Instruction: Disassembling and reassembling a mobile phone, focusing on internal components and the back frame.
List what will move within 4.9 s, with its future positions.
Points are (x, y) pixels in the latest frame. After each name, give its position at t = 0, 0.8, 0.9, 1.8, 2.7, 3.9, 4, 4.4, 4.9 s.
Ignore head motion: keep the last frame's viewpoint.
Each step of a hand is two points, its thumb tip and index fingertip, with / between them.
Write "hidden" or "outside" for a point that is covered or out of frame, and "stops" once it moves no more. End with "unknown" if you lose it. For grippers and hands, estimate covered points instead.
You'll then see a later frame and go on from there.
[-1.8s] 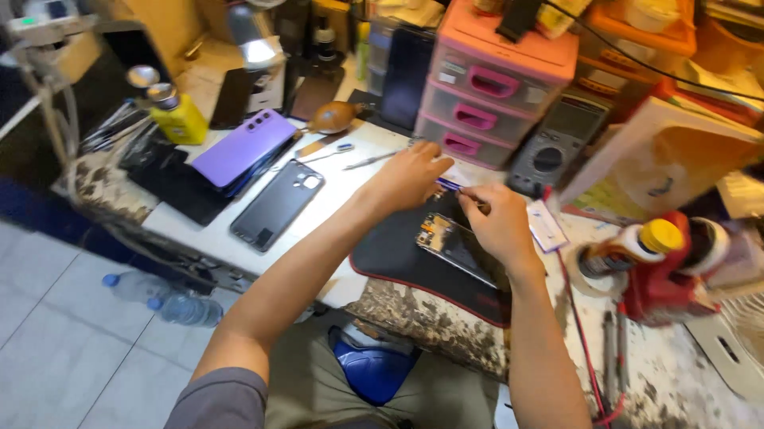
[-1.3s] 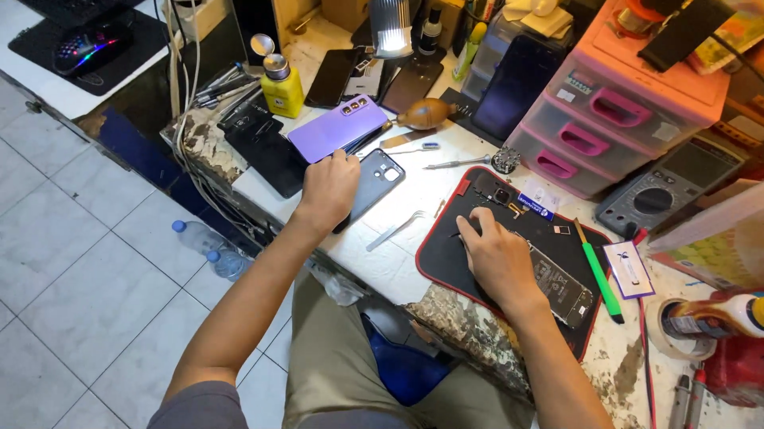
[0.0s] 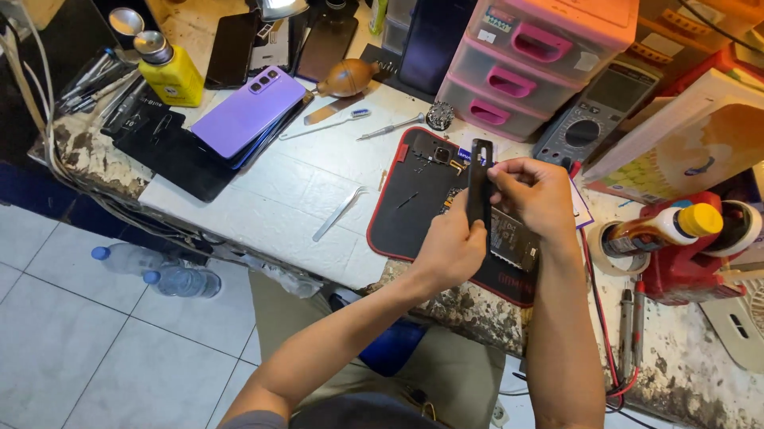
black phone back cover: (480, 186) (497, 187) (496, 188) (502, 178) (504, 188) (306, 156) (309, 154) (382, 174) (388, 171)
thin black side button strip: (407, 200) (407, 200) (407, 200) (407, 200) (407, 200) (400, 205) (406, 194) (440, 183) (439, 185)
left hand: (480, 224)/(481, 198) (491, 208)/(499, 200) (496, 207)/(505, 200) (481, 208)/(489, 183) (496, 203)/(504, 214) (330, 169)/(333, 158) (332, 167)/(336, 159) (393, 191)/(397, 177) (396, 184)/(398, 175)
right hand: (492, 175)/(491, 175) (520, 160)/(511, 166) (516, 160)/(508, 165) (513, 161)/(507, 162) (517, 171)/(512, 171) (403, 200)/(407, 201) (406, 193)/(407, 192) (443, 179)/(435, 180) (444, 183)/(435, 180)

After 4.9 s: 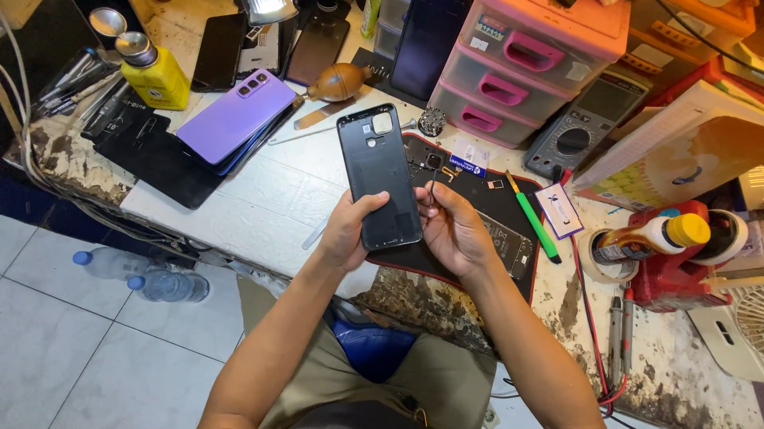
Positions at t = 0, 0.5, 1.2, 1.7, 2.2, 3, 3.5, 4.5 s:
black phone back cover: (378, 178) (373, 183) (394, 200) (398, 202) (377, 179) (382, 190) (402, 191) (425, 219)
curved metal tweezers: (316, 234) (316, 234) (316, 234) (316, 234) (316, 234) (316, 234) (316, 234) (398, 182)
thin black side button strip: (431, 191) (413, 196) (425, 176) (433, 181) (428, 198) hidden hidden hidden
left hand: (387, 190)/(390, 180) (383, 199)/(386, 188) (406, 211)/(420, 208) (400, 206)/(413, 209) (380, 184)/(392, 187) (397, 196)/(394, 202) (402, 206)/(408, 172) (396, 189)/(402, 167)
right hand: (436, 188)/(427, 185) (407, 196)/(416, 195) (427, 181)/(424, 167) (437, 183)/(434, 184) (433, 199)/(429, 200) (498, 203)/(517, 205) (457, 177)/(444, 187) (457, 210)/(443, 205)

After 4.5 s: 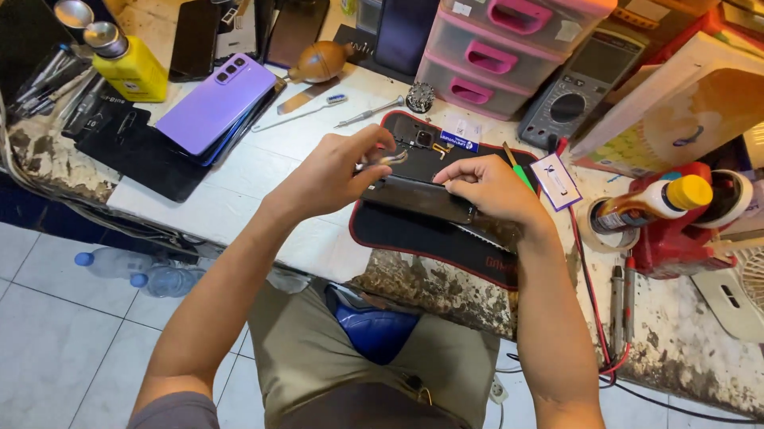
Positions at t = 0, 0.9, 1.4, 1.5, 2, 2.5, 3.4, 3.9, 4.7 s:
black phone back cover: (418, 199) (416, 206) (418, 205) (417, 206) (417, 205) (417, 205) (417, 204) (402, 181) (408, 176)
curved metal tweezers: (384, 161) (393, 176) (396, 174) hidden hidden hidden hidden (394, 163) (403, 167)
left hand: (386, 170)/(390, 146) (401, 179)/(403, 182) (400, 179)/(400, 184) (401, 179)/(400, 185) (402, 180)/(405, 184) (403, 181)/(410, 181) (409, 174)/(416, 174) (404, 164)/(403, 166) (402, 164)/(399, 163)
right hand: (451, 187)/(437, 184) (452, 187)/(436, 186) (453, 187)/(435, 186) (452, 187)/(434, 187) (453, 187)/(437, 187) (454, 188)/(438, 188) (455, 186)/(439, 186) (432, 173)/(417, 169) (434, 170)/(415, 164)

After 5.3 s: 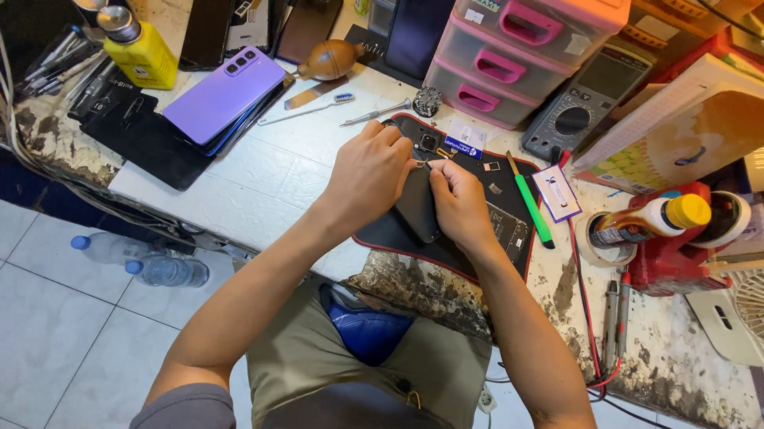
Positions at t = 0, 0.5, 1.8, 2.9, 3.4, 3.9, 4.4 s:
black phone back cover: (412, 187) (420, 175) (417, 165) (421, 174) (395, 167) (409, 170) (414, 168)
curved metal tweezers: (415, 163) (429, 162) (436, 159) (432, 156) (363, 152) (379, 152) (381, 151)
left hand: (413, 161)/(401, 163) (426, 159)/(412, 159) (429, 164)/(419, 162) (432, 158)/(420, 160) (404, 154)/(395, 141) (409, 161)/(412, 138) (411, 156)/(412, 137)
right hand: (436, 172)/(418, 172) (441, 174)/(421, 165) (444, 177)/(431, 165) (445, 171)/(428, 158) (431, 172)/(425, 155) (436, 165)/(435, 154) (442, 167)/(441, 151)

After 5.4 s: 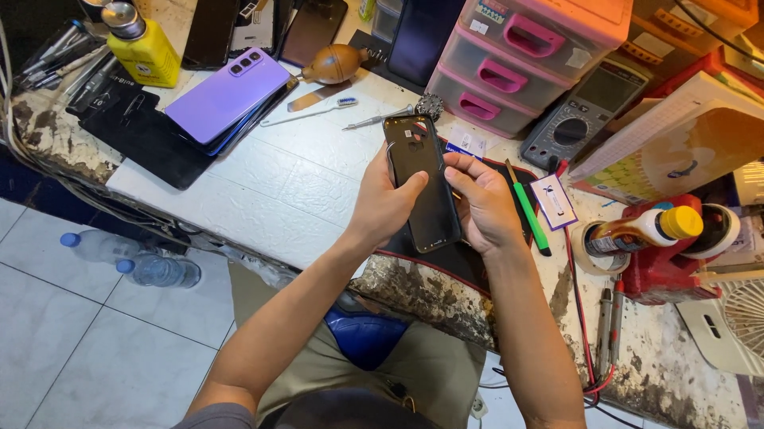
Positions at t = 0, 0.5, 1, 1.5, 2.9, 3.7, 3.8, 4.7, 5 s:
black phone back cover: (424, 182) (426, 185) (426, 188) (415, 187) (278, 184) (298, 140) (250, 112) (293, 132) (297, 134)
curved metal tweezers: (390, 161) (397, 164) (395, 165) (386, 162) hidden (343, 214) (341, 205) hidden hidden
left hand: (419, 169)/(423, 146) (428, 174)/(430, 152) (426, 176)/(429, 154) (419, 174)/(421, 146) (283, 173)/(273, 154) (298, 122)/(286, 114) (250, 101)/(237, 85) (265, 72)/(289, 63) (267, 76)/(290, 66)
right hand: (444, 173)/(443, 159) (446, 173)/(447, 160) (458, 175)/(449, 163) (442, 177)/(446, 160) (336, 152)/(337, 153) (345, 212)/(349, 221) (365, 209)/(357, 214) (321, 108)/(311, 113) (326, 126)/(316, 125)

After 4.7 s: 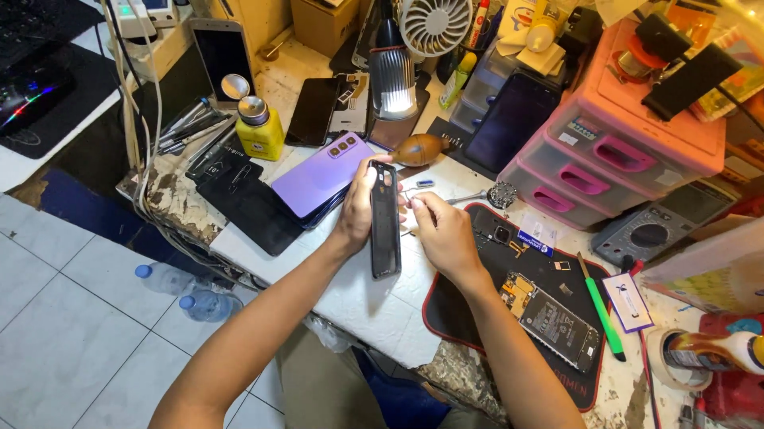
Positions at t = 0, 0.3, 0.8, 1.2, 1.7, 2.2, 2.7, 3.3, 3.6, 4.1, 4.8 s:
left hand: (370, 168)/(388, 158) (371, 170)/(388, 160) (376, 177)/(391, 169) (378, 176)/(392, 170) (379, 174)/(392, 170) (380, 175)/(394, 170) (379, 175)/(392, 171) (382, 177)/(399, 169) (381, 177)/(398, 176) (390, 182)/(402, 182) (393, 182)/(407, 182)
right hand: (415, 203)/(403, 203) (412, 213)/(402, 210) (406, 222)/(396, 215) (401, 222)/(396, 217) (400, 226)/(396, 220) (404, 224)/(397, 219) (406, 218)/(401, 214) (423, 207)/(415, 202) (411, 214)/(403, 209) stops

